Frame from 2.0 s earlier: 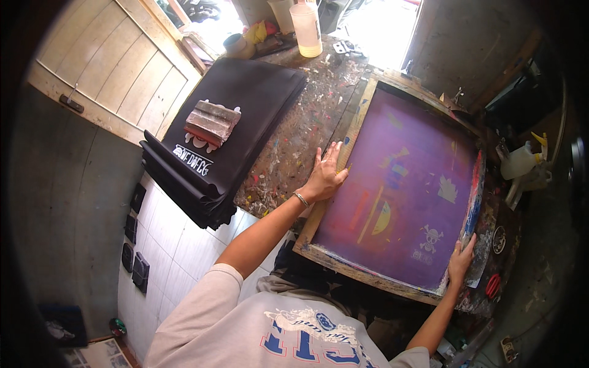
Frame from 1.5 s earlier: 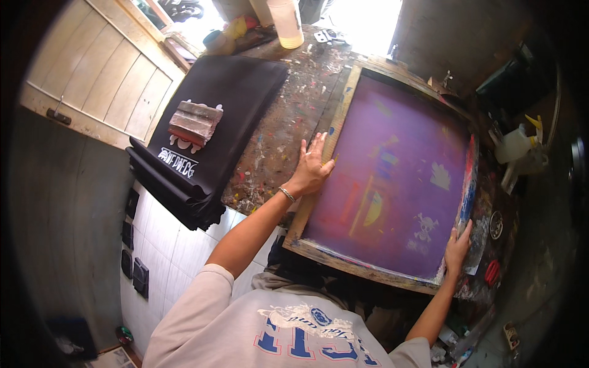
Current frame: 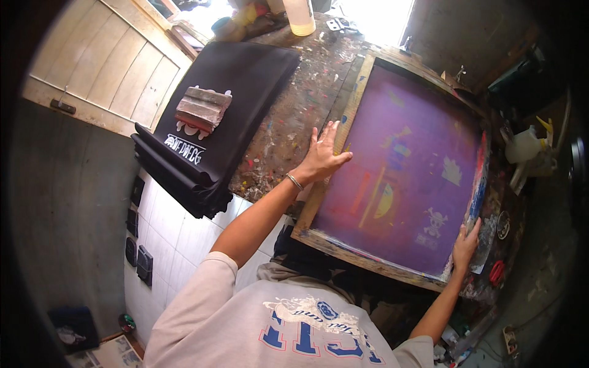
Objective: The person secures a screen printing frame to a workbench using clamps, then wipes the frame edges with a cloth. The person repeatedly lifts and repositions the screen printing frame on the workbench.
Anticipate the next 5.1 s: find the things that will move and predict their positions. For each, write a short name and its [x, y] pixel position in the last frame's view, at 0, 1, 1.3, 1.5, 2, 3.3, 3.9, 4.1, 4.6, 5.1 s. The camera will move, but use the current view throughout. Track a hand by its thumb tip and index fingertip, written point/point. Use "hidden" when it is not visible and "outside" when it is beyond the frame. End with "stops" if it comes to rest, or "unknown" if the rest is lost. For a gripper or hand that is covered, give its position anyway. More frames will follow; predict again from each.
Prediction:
left hand: [351, 152]/[335, 120] [348, 145]/[337, 109] [372, 219]/[381, 184] [376, 220]/[383, 184] unknown
right hand: [464, 225]/[478, 216] [464, 222]/[479, 214] [462, 221]/[477, 213] [461, 222]/[477, 214] [459, 223]/[475, 216] [459, 222]/[475, 215] [461, 223]/[476, 216] [461, 224]/[476, 215] [435, 288]/[427, 291] [414, 270]/[401, 272]

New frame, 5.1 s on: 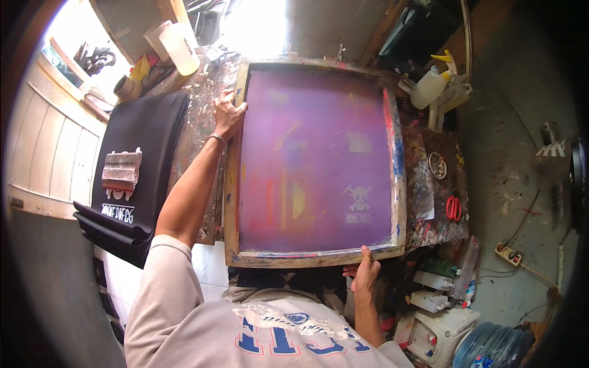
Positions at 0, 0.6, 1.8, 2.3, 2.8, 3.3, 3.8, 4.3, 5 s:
wooden screen printing frame with purple mesh: [316, 159] [299, 133] [303, 154] [300, 156] [295, 147] [293, 143] stops
left hand: [245, 105]/[236, 96] [182, 128]/[176, 121] [222, 225]/[221, 226] [221, 227]/[223, 228] [217, 220]/[218, 221] [214, 212]/[215, 213] [214, 210]/[218, 217] [218, 210]/[218, 228] [217, 211]/[218, 230]
right hand: [365, 247]/[354, 254] [404, 222]/[400, 226] [378, 122]/[381, 124] [377, 123]/[379, 124] [373, 116]/[375, 117] [367, 111]/[370, 111] [366, 111]/[370, 110] [364, 109]/[372, 108] [360, 104]/[377, 104]

